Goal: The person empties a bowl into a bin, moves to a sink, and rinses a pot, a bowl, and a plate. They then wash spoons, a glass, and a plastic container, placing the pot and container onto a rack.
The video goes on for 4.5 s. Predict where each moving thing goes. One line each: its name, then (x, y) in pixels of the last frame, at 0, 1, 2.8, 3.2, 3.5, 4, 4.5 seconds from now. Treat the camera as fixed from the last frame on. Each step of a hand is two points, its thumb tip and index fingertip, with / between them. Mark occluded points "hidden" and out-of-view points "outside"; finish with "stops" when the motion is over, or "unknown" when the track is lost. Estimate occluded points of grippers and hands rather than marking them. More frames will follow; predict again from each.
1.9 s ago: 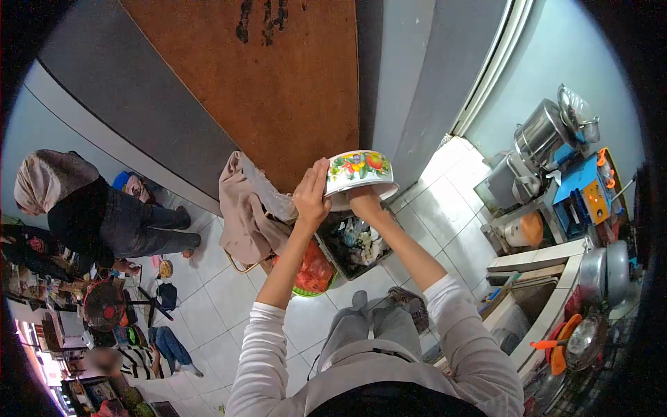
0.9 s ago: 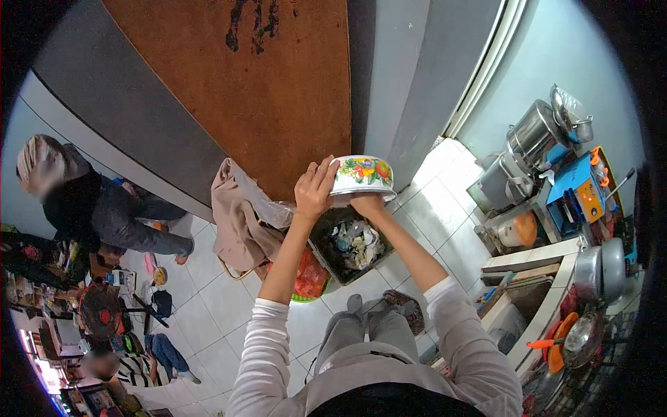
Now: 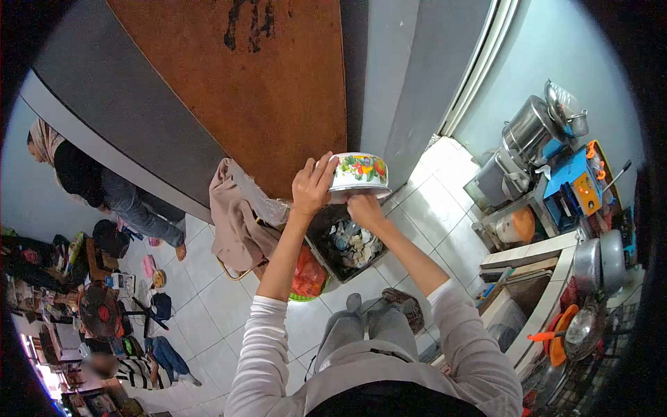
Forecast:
white floral enamel bowl: (356, 176) (352, 183) (549, 377) (539, 359) (534, 355) (547, 371) (546, 371)
left hand: (328, 176)/(334, 158) (323, 181)/(331, 162) (549, 383)/(545, 385) (529, 369)/(534, 367) (524, 365)/(531, 360) (538, 384)/(544, 378) (560, 391)/(560, 393)
right hand: (353, 203)/(349, 202) (354, 216)/(349, 212) outside outside outside (526, 416)/(530, 414) (526, 413)/(530, 409)

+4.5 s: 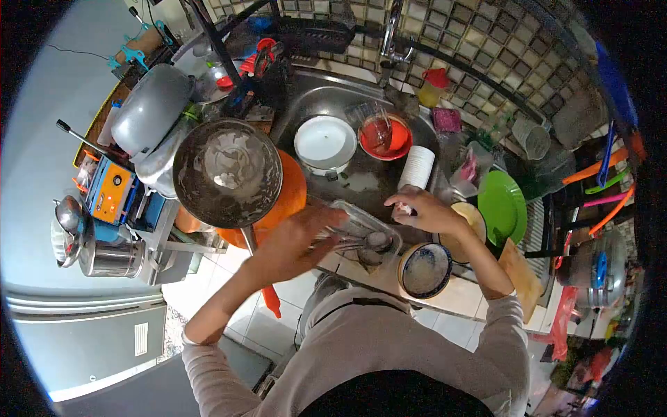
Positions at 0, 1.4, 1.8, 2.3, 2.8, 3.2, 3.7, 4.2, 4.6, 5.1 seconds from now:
cream bowl with dark rim: (463, 229) (463, 229) (463, 229) (463, 229) (463, 229) (461, 231) (458, 204) (355, 137) (320, 140) (314, 138)
left hand: (339, 238)/(347, 217) (366, 243)/(365, 228) (363, 254)/(364, 241) (358, 251)/(360, 241) (352, 249)/(352, 238) (345, 253)/(347, 243) (340, 255)/(343, 246) (335, 260)/(339, 250) (251, 276)/(231, 266) (261, 274)/(265, 277)
right hand: (401, 218)/(394, 204) (480, 230)/(481, 218) (479, 233)/(480, 223) (481, 266)/(479, 266) (483, 263)/(485, 251) (478, 252)/(466, 250) (476, 221)/(464, 221) (382, 136)/(373, 145) (340, 134)/(341, 139) (397, 75)/(401, 75)

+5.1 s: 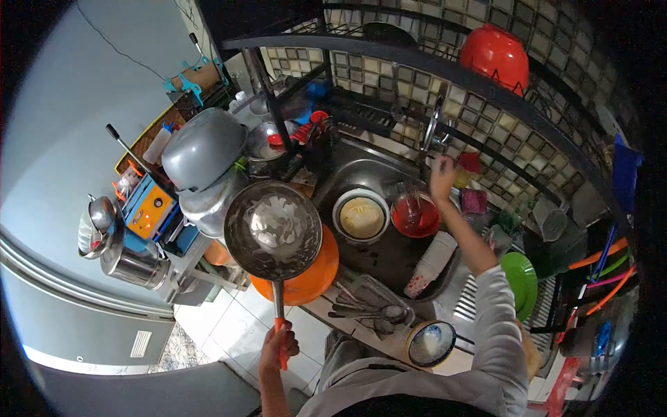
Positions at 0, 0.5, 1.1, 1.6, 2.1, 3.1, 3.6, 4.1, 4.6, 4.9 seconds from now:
steel saucepan with orange handle: (273, 230) (317, 216) (391, 199) (396, 201) (396, 202) (385, 194) (390, 194) (388, 195) (370, 183) (356, 162)
left hand: (288, 328)/(290, 330) (299, 339)/(301, 334) (335, 262)/(333, 263) (345, 249)/(345, 252) (346, 249)/(346, 251) (333, 247)/(333, 249) (335, 244)/(337, 246) (340, 247)/(342, 247) (333, 255)/(336, 247) (317, 246)/(317, 226)
right hand: (433, 160)/(436, 159) (437, 138)/(443, 136) (442, 149)/(448, 142) (398, 181)/(400, 185) (393, 184)/(390, 182) (448, 136)/(453, 140) (444, 138)/(454, 148) (407, 168)/(409, 171) (397, 184)/(401, 183) (403, 188)/(403, 184)

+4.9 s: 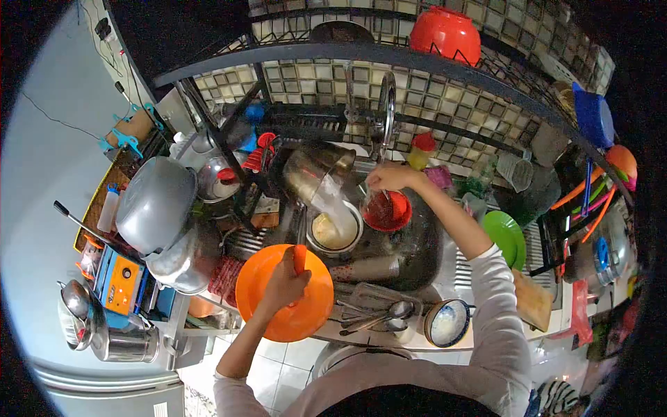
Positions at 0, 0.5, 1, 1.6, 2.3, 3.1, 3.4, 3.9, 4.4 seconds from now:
steel saucepan with orange handle: (318, 175) (355, 196) (375, 197) (409, 192) (471, 217) (428, 203) (399, 209) (390, 213) (391, 215)
left hand: (308, 274)/(300, 253) (310, 268)/(315, 256) (313, 258)/(329, 254) (316, 204)/(336, 211) (366, 152)/(386, 156) (365, 157)/(369, 172) (324, 169)/(331, 186) (326, 171)/(332, 184) (326, 169)/(334, 177)
right hand: (371, 187)/(370, 184) (365, 181)/(361, 184) (359, 179)/(358, 179) (440, 195)/(441, 183) (502, 234)/(497, 232) (465, 212)/(465, 214) (438, 206)/(439, 197) (372, 184)/(372, 183) (374, 182)/(373, 184)

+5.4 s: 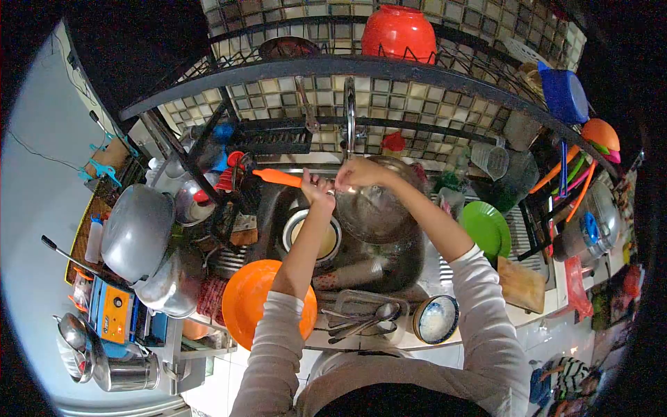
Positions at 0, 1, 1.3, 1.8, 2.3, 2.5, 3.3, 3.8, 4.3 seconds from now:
steel saucepan with orange handle: (377, 199) (359, 196) (359, 196) (349, 205) (342, 206) (335, 210) (321, 201) (314, 203) (306, 198)
left hand: (304, 168)/(313, 180) (292, 158)/(299, 172) (293, 154)/(300, 169) (296, 161)/(297, 173) (287, 168)/(293, 179) (288, 168)/(292, 179) (274, 159)/(278, 160) (266, 169)/(268, 170) (255, 164)/(250, 166)
right hand: (342, 185)/(340, 189) (343, 187)/(337, 186) (344, 206)/(345, 209) (341, 199)/(337, 195) (340, 197)/(340, 193) (338, 196)/(336, 191) (344, 176)/(341, 180) (342, 176)/(337, 173) (341, 182)/(339, 184)

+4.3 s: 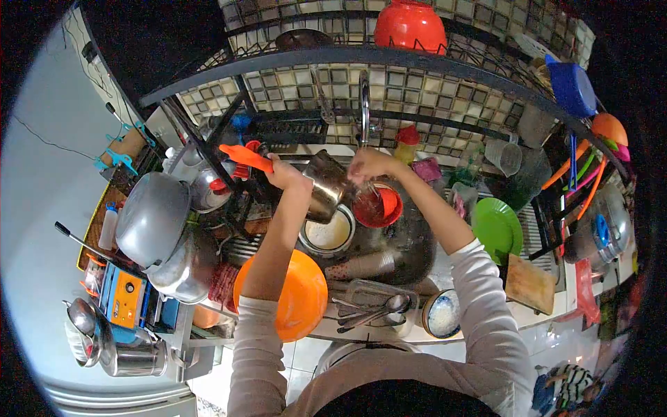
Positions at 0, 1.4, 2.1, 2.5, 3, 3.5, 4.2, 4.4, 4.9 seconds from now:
steel saucepan with orange handle: (321, 187) (348, 199) (389, 204) (426, 210) (385, 205) (344, 203) (361, 195) (348, 196) (327, 188)
left hand: (271, 153)/(266, 155) (304, 151)/(303, 169) (323, 161)/(325, 172) (366, 159)/(368, 173) (321, 166)/(324, 178) (280, 163)/(285, 177) (292, 162)/(299, 174) (293, 158)/(303, 171) (294, 166)/(298, 184)
right hand: (355, 173)/(353, 174) (350, 170)/(351, 166) (401, 175)/(397, 159) (446, 179)/(442, 164) (401, 173)/(402, 163) (351, 167)/(351, 157) (359, 173)/(358, 175) (351, 163)/(358, 177) (365, 184)/(371, 181)

